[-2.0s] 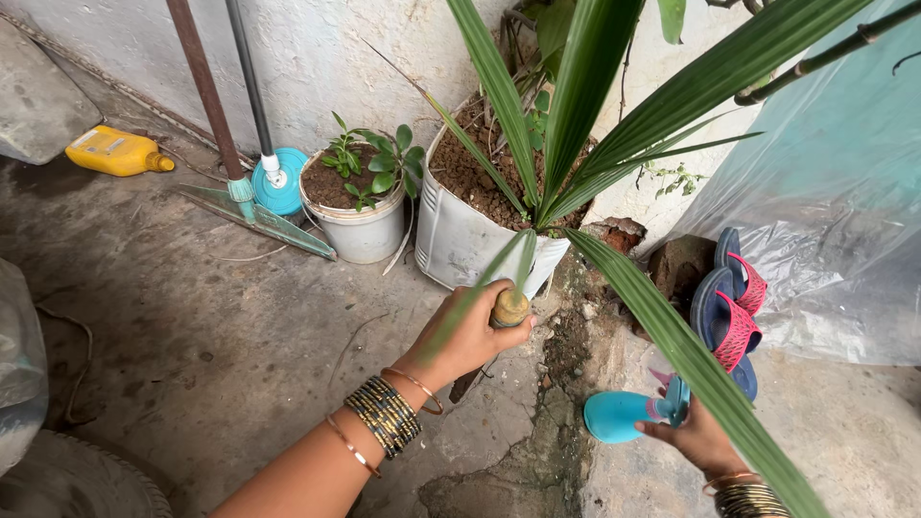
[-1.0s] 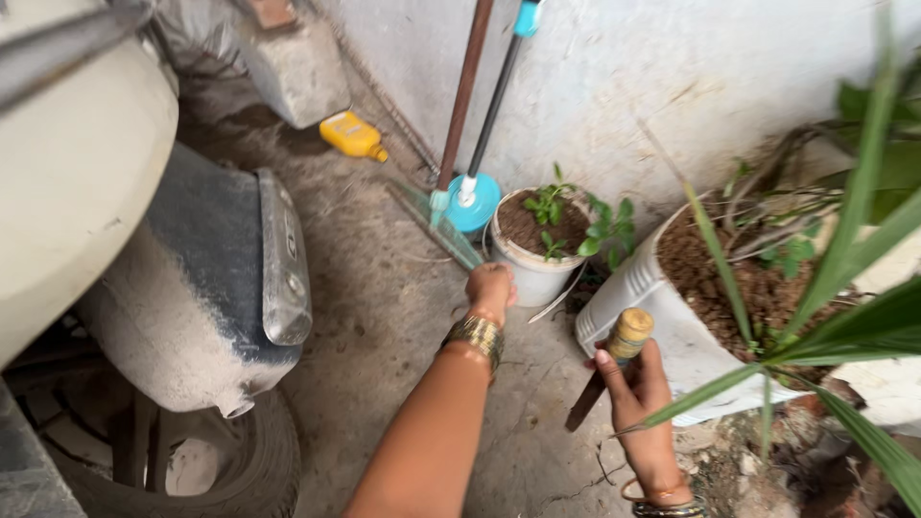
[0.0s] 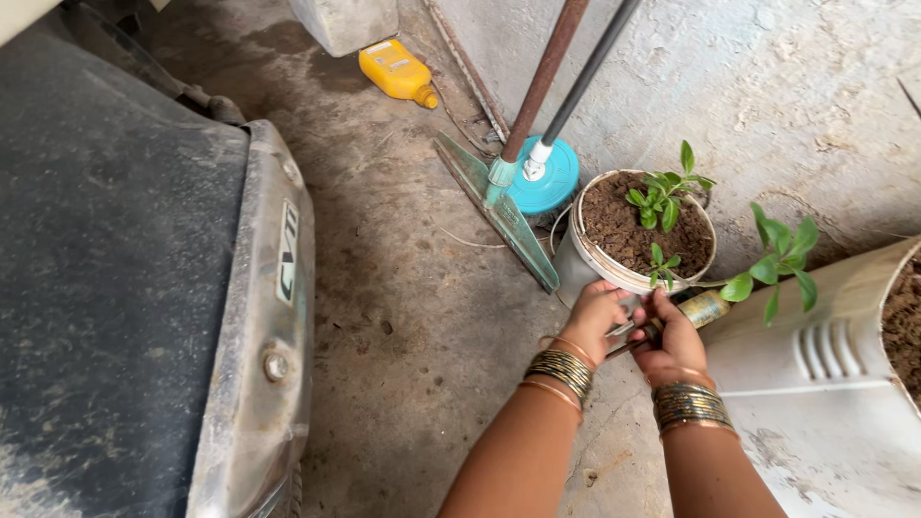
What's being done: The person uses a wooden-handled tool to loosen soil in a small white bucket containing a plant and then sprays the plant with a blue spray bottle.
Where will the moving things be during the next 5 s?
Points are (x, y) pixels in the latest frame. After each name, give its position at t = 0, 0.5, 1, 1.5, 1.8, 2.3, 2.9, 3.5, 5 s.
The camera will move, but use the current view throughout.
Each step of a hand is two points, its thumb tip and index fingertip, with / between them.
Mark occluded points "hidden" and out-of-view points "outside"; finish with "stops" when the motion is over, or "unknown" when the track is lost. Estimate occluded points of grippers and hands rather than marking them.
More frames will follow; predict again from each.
wooden-handled metal tool: (669, 324) (653, 344) (664, 405) (685, 484) outside outside hidden hidden outside
small white bucket with plant: (636, 245) (649, 265) (658, 333) (689, 436) (678, 484) (680, 494) stops
left hand: (622, 318)/(628, 288) (623, 325)/(606, 290) (610, 372)/(596, 344) (631, 455)/(610, 427) outside/(644, 486) (597, 496)/(608, 468) (525, 365)/(533, 362) (527, 373)/(539, 364) (544, 348)/(556, 339)
right hand: (662, 290)/(654, 296) (644, 307)/(629, 315) (643, 370)/(634, 372) (660, 458)/(654, 458) (712, 512)/(712, 506) outside unknown

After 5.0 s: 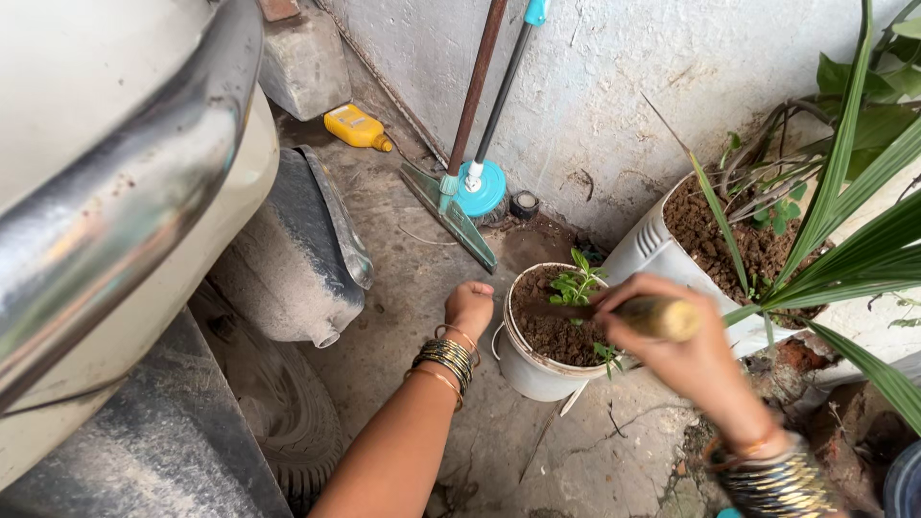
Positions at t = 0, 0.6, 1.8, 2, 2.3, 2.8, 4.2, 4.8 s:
wooden-handled metal tool: (622, 314) (600, 325) (638, 335) (665, 321) (650, 326) (664, 300) (734, 254) (669, 288)
left hand: (484, 297)/(491, 293) (484, 296)/(489, 291) (480, 294)/(486, 290) (478, 293)/(484, 289) (479, 292)/(485, 289) (478, 293)/(483, 289) (446, 264)/(444, 258) (476, 280)/(480, 276)
right hand: (604, 326)/(603, 313) (579, 334)/(581, 322) (617, 348)/(623, 337) (645, 330)/(645, 321) (621, 331)/(628, 322) (647, 312)/(653, 301) (707, 259)/(723, 243) (655, 284)/(667, 275)

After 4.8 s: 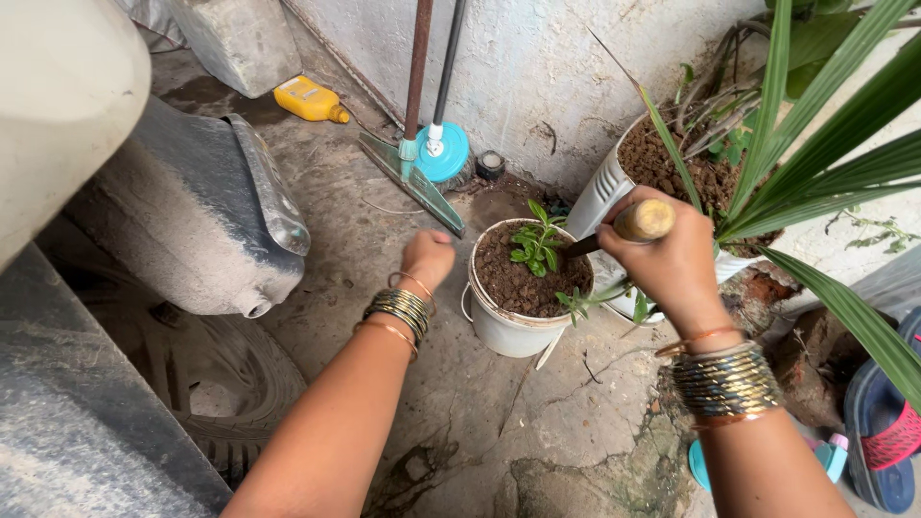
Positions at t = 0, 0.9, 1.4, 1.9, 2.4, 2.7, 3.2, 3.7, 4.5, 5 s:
wooden-handled metal tool: (616, 233) (635, 227) (623, 224) (640, 217) (632, 232) (636, 232) (641, 226) (666, 222) (632, 224) (641, 212)
right hand: (601, 230)/(613, 220) (619, 218)/(631, 213) (608, 218)/(617, 212) (625, 215)/(635, 208) (619, 225)/(629, 219) (629, 225)/(641, 215) (628, 220)/(640, 211) (652, 223)/(662, 213) (622, 216)/(633, 209) (627, 203)/(637, 199)

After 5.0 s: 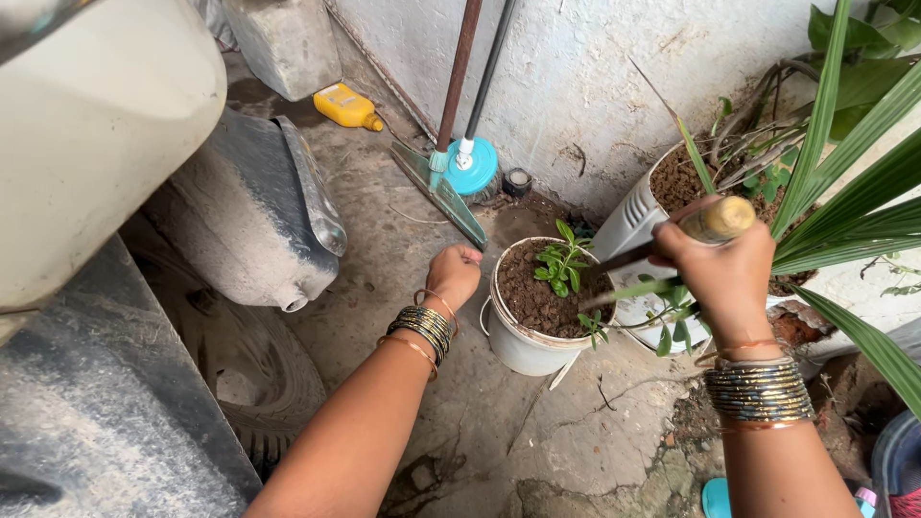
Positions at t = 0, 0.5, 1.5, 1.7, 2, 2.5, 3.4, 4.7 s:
wooden-handled metal tool: (673, 239) (652, 237) (648, 234) (656, 236) (684, 230) (706, 209) (646, 226) (601, 238)
left hand: (470, 263)/(476, 260) (469, 264)/(476, 261) (467, 260)/(473, 257) (468, 260)/(474, 257) (464, 260)/(471, 256) (474, 253)/(477, 249) (439, 252)/(443, 243) (444, 252)/(449, 246)
right hand: (660, 229)/(671, 225) (642, 227)/(653, 226) (627, 225)/(638, 223) (643, 226)/(652, 226) (682, 211)/(696, 209) (694, 186)/(714, 192) (627, 215)/(640, 213) (589, 231)/(599, 229)

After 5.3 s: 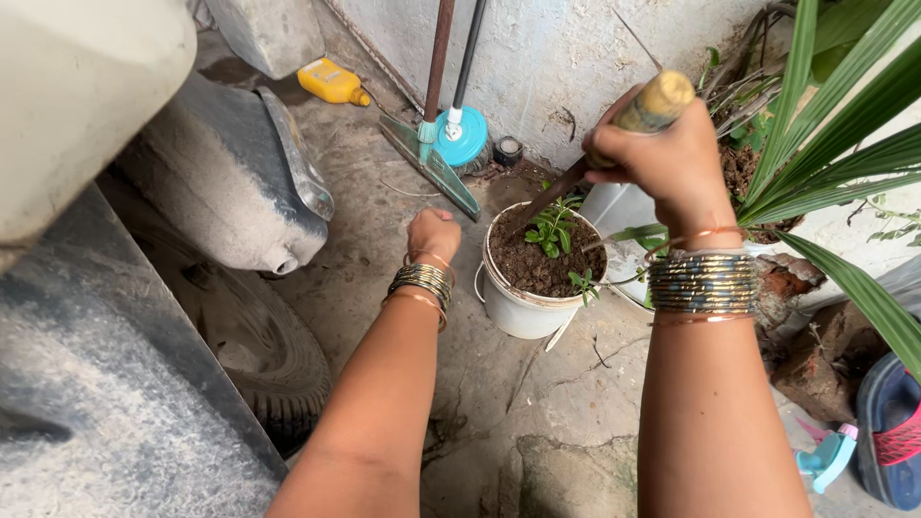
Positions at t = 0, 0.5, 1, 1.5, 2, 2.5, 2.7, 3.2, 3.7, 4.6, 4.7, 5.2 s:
wooden-handled metal tool: (604, 147) (619, 191) (575, 221) (574, 224) (582, 207) (571, 203) (540, 213) (552, 207) (555, 209) (566, 232) (574, 227) (572, 224)
left hand: (448, 228)/(449, 221) (434, 224)/(437, 218) (429, 226)/(431, 220) (427, 229)/(431, 219) (427, 230)/(432, 220) (430, 230)/(434, 223) (432, 229)/(437, 222) (438, 224)/(441, 220) stops
right hand: (593, 136)/(608, 117) (599, 187)/(611, 182) (543, 225)/(556, 219) (559, 221)/(570, 213) (562, 208)/(572, 202) (555, 200)/(567, 198) (516, 217)/(531, 210) (533, 209)/(545, 202) (546, 203)/(559, 200) (547, 233)/(560, 222) (553, 230)/(564, 222) (555, 228)/(566, 222)

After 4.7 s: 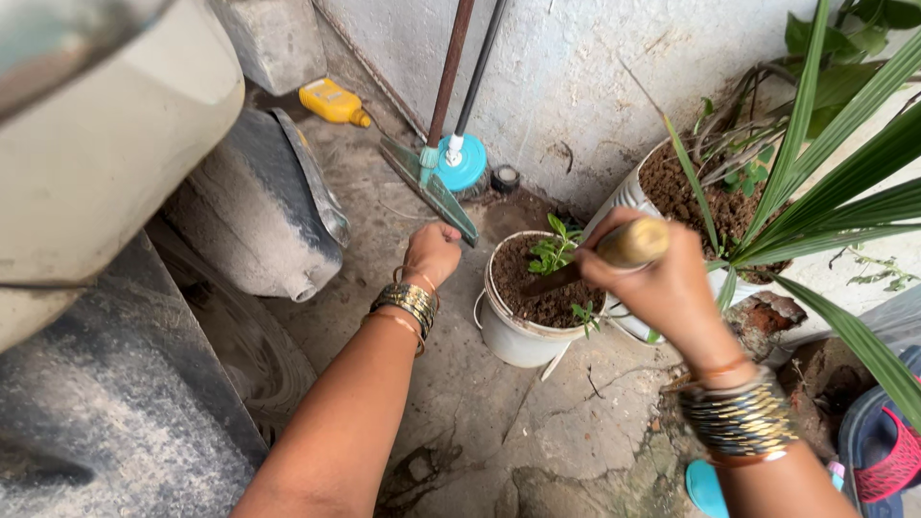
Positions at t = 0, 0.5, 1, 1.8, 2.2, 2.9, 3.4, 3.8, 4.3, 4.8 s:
wooden-handled metal tool: (597, 258) (596, 255) (594, 256) (621, 250) (618, 261) (607, 254) (606, 260) (615, 268) (643, 251) (644, 247)
right hand: (576, 260)/(587, 253) (579, 258)/(589, 252) (578, 254)/(586, 250) (602, 257)/(610, 248) (599, 265)/(610, 256) (587, 256)/(596, 251) (587, 262)/(599, 253) (597, 264)/(610, 255) (624, 250)/(644, 238) (622, 246)/(637, 236)

